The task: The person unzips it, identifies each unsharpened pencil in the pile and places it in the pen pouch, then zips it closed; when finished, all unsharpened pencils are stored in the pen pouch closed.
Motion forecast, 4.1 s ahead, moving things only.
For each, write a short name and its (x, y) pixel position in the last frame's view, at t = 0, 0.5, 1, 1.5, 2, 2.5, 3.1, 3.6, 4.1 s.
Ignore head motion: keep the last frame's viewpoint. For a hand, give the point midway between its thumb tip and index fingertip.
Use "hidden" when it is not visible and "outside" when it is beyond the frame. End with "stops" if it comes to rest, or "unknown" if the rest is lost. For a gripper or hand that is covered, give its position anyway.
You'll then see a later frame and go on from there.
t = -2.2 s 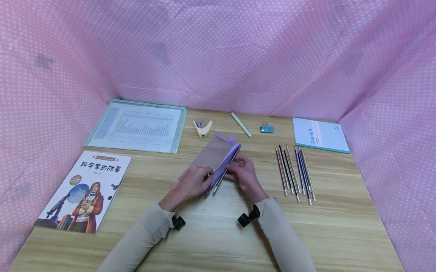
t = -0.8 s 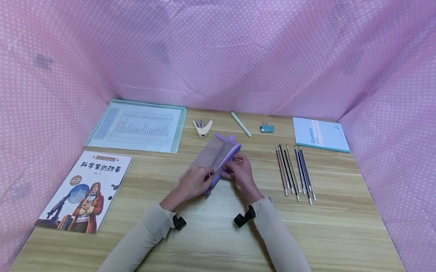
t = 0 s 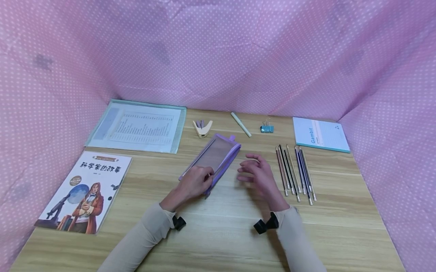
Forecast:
right hand: (245, 161) (278, 161) (311, 162) (317, 165) (314, 172) (312, 175) (314, 176) (315, 176) (318, 178)

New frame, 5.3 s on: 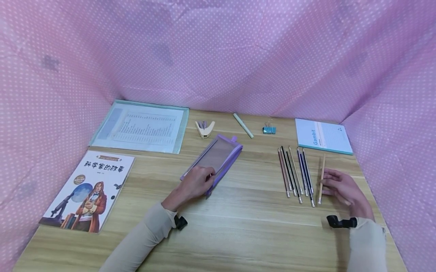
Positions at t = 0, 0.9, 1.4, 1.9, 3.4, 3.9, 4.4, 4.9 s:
yellow pencil: hidden (319, 179) (306, 179) (292, 176) (254, 176) (241, 174) (232, 174) (229, 173)

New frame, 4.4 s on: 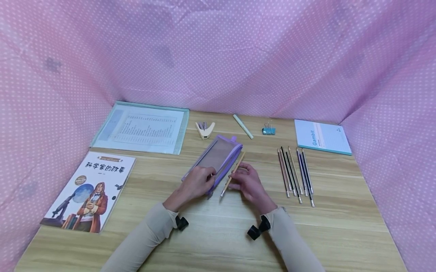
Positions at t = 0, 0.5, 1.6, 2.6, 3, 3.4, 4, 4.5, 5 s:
yellow pencil: (232, 174) (229, 173) (225, 168) (229, 164) (231, 164) (230, 164) (229, 161) (232, 161) (232, 169)
right hand: (234, 171) (230, 171) (226, 169) (244, 165) (255, 159) (253, 157) (254, 156) (259, 153) (257, 152)

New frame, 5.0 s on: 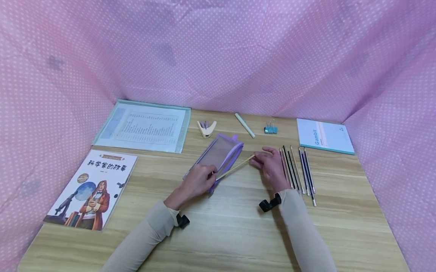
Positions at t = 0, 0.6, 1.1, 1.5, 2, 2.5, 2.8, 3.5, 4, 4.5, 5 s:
black and silver striped pencil: (309, 172) (309, 172) (309, 172) (309, 172) (309, 172) (309, 172) (310, 172) (311, 167) (311, 162) (318, 167) (318, 167)
right hand: (259, 151) (247, 150) (255, 151) (286, 151) (315, 156) (314, 163) (313, 165) (311, 170) (310, 174) stops

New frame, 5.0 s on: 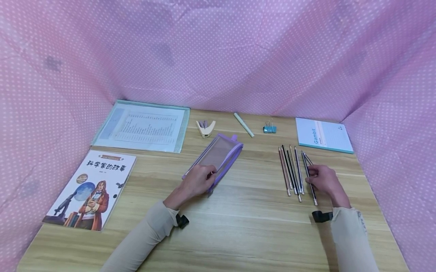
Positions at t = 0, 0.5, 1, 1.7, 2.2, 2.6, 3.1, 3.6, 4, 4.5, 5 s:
dark blue striped pencil: (309, 178) (310, 178) (309, 177) (300, 174) (282, 172) (270, 170) (258, 169) (244, 171) (237, 172) (230, 172) (227, 169)
right hand: (309, 176) (310, 176) (309, 174) (302, 171) (284, 168) (271, 166) (259, 166) (245, 167) (238, 167) (231, 166) (229, 164)

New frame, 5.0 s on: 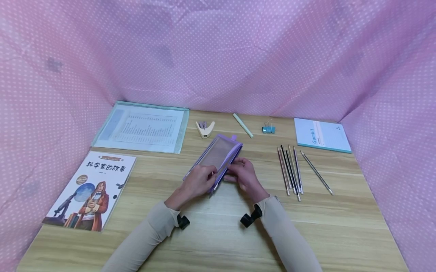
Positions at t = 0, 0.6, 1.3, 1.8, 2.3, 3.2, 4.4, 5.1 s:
right hand: (228, 164) (228, 164) (228, 162) (241, 158) (272, 156) (297, 161) (295, 167) (293, 175)

